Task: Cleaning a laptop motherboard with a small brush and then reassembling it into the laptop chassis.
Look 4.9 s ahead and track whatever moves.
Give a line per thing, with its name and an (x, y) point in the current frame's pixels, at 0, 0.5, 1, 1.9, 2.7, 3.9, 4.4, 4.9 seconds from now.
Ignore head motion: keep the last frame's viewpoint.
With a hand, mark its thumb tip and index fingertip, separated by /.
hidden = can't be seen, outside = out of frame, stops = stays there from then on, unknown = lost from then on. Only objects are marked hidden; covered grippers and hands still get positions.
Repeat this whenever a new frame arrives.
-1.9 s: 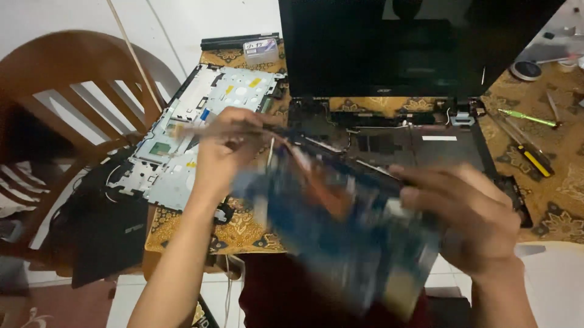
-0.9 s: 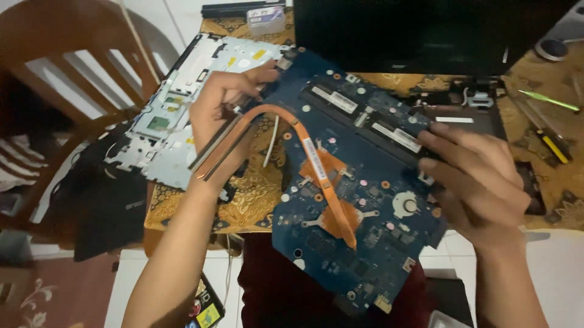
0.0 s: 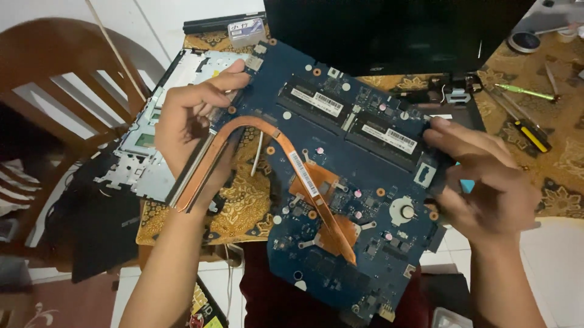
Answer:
blue laptop motherboard with copper heat pipe: (338, 178) (336, 167) (342, 173) (334, 188) (331, 135) (287, 162) (301, 143) (307, 135)
left hand: (236, 110)/(225, 103) (226, 121)/(212, 84) (214, 129)/(199, 121) (236, 116)/(247, 105) (253, 133)/(267, 110) (265, 182)/(240, 182) (300, 175)/(261, 195) (334, 158)/(295, 167)
right hand: (431, 184)/(451, 173) (436, 192)/(456, 169) (442, 181)/(451, 177) (418, 180)/(427, 160) (400, 169)/(408, 172) (423, 123)/(409, 126) (406, 102)/(397, 99) (419, 113)/(407, 86)

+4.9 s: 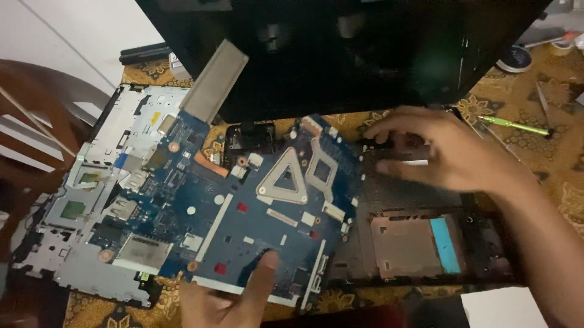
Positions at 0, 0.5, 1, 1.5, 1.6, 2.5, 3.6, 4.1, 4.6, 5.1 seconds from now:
blue laptop motherboard with copper heat pipe: (245, 210) (253, 165) (428, 119) outside outside (402, 126) (281, 228) (280, 228) (284, 229) (343, 94)
black Acer laptop screen lid: (338, 32) (338, 32) (338, 32) (338, 32) (338, 32) (353, 18) (343, 7) (333, 13) (332, 20) (340, 19)
left hand: (277, 241)/(232, 251) (279, 216)/(274, 186) (297, 229)/(299, 161) (349, 150)/(357, 144) (347, 151)/(359, 145) (140, 23)/(162, 76) outside outside outside (193, 36)/(200, 49)
right hand: (382, 173)/(367, 138) (326, 207)/(334, 164) (420, 210)/(442, 174) (485, 219)/(491, 203) (482, 220)/(476, 207) (463, 151)/(463, 126) (335, 202)/(318, 191) (325, 194)/(314, 195) (321, 193)/(307, 202) (414, 126)/(399, 110)

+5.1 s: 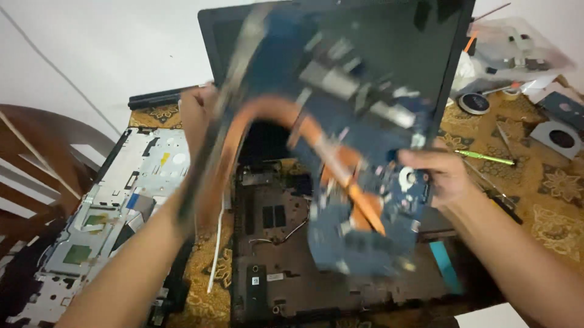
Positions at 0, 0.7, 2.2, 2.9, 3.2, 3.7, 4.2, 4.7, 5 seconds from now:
blue laptop motherboard with copper heat pipe: (342, 137) (490, 89) (465, 123) (445, 124) (464, 119) (463, 123) (462, 119) (452, 127) (445, 129)
black Acer laptop screen lid: (338, 77) (321, 90) stops
left hand: (214, 91)/(218, 101) (354, 186)/(364, 174) (365, 177)/(366, 175) stops
right hand: (406, 163)/(392, 150) (480, 153)/(495, 144) (486, 214)/(444, 188) (415, 185)/(469, 168) (471, 206)/(454, 192) (435, 181)/(469, 177) (466, 203)/(447, 189) (425, 182)/(458, 187) (410, 180)/(413, 182)

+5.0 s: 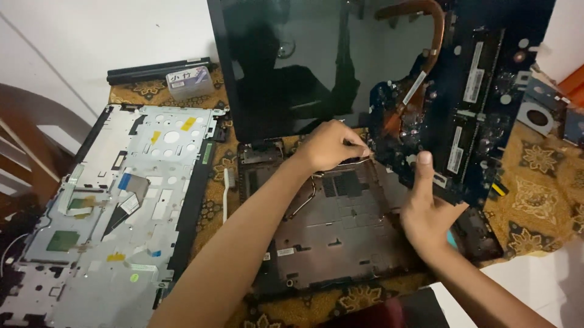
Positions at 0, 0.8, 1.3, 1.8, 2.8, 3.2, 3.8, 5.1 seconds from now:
blue laptop motherboard with copper heat pipe: (452, 100) (451, 109) (440, 112) (371, 134) (316, 217) (323, 223) (322, 227) (322, 228)
left hand: (369, 151)/(371, 151) (373, 157)/(372, 156) (368, 156)/(366, 150) (323, 130)/(332, 95) (242, 207)/(265, 174) (236, 208)/(237, 208) (237, 215)/(229, 202) (239, 210)/(239, 201)
right hand: (417, 152)/(418, 154) (405, 168)/(410, 161) (401, 177)/(408, 164) (391, 178)/(396, 156) (365, 237)/(347, 209) (368, 236)/(346, 213) (397, 232)/(386, 188) (379, 173)/(374, 159)

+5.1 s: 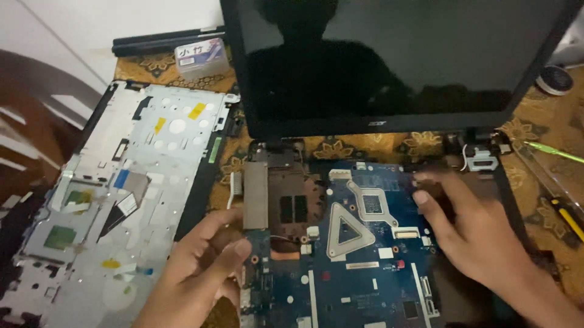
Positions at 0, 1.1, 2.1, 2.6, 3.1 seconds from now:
left hand: (243, 232)/(248, 211) (316, 197)/(319, 189) (320, 200)/(321, 187) (314, 196)/(312, 191) (313, 186)/(310, 183)
right hand: (424, 197)/(419, 174) (402, 208)/(422, 218) (408, 207)/(422, 202) (413, 205)/(419, 200) (414, 204)/(420, 196)

